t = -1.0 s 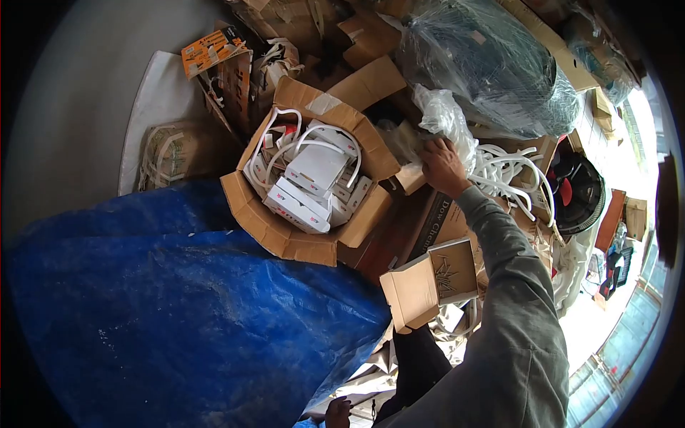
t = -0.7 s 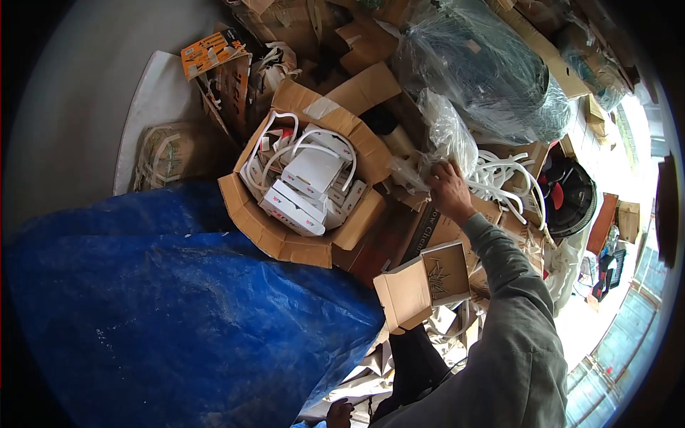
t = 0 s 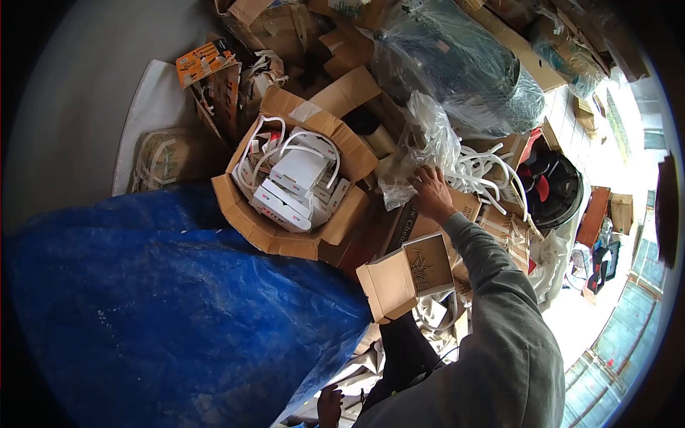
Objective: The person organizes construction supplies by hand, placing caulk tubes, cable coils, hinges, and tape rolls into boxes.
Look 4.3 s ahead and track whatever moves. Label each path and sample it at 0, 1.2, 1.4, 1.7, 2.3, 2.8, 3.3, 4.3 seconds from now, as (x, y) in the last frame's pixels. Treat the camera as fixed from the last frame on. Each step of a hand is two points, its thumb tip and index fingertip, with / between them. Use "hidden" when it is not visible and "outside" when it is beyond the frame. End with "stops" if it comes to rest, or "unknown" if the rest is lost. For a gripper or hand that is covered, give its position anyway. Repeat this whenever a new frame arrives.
wide beige masking tape roll: (380, 140) (380, 140) (380, 140) (380, 140) (381, 141) (401, 128) (348, 396) (335, 414)
small clear plastic wrapper: hidden hidden hidden hidden hidden (382, 116) (308, 382) (352, 342)
left hand: (337, 394)/(337, 386) (356, 408)/(355, 404) (357, 408)/(356, 403) (350, 404)/(348, 398) (338, 401)/(338, 394) (340, 398)/(337, 390) (355, 413)/(336, 390) (307, 409)/(325, 399)
right hand: (417, 197)/(410, 178) (258, 213)/(248, 184) (258, 207)/(251, 173) (303, 188)/(303, 169) (376, 168)/(376, 164) (400, 144)/(403, 131) (367, 409)/(353, 391) (367, 332)/(363, 338)

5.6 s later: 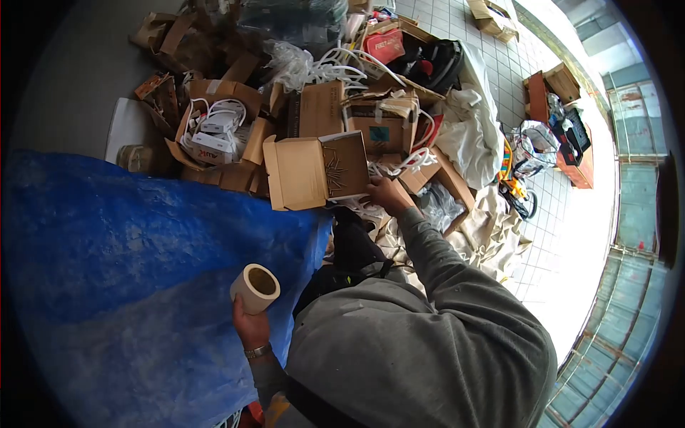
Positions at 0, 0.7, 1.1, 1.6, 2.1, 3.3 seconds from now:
small open cardboard box of screws: (321, 169) (360, 296) (453, 294) (543, 315) (542, 332) (611, 257)
wide beige masking tape roll: (256, 289) (434, 326) (496, 318) (548, 329) (547, 346) (612, 264)
left hand: (231, 297)/(241, 285) (399, 326)/(404, 314) (499, 352)/(510, 331) (496, 274)/(495, 262) (460, 270)/(456, 265) (549, 243)/(544, 243)
right hand: (365, 187)/(359, 186) (413, 329)/(409, 297) (468, 336)/(473, 309) (528, 344)/(536, 330) (532, 353)/(535, 350) (605, 270)/(606, 268)

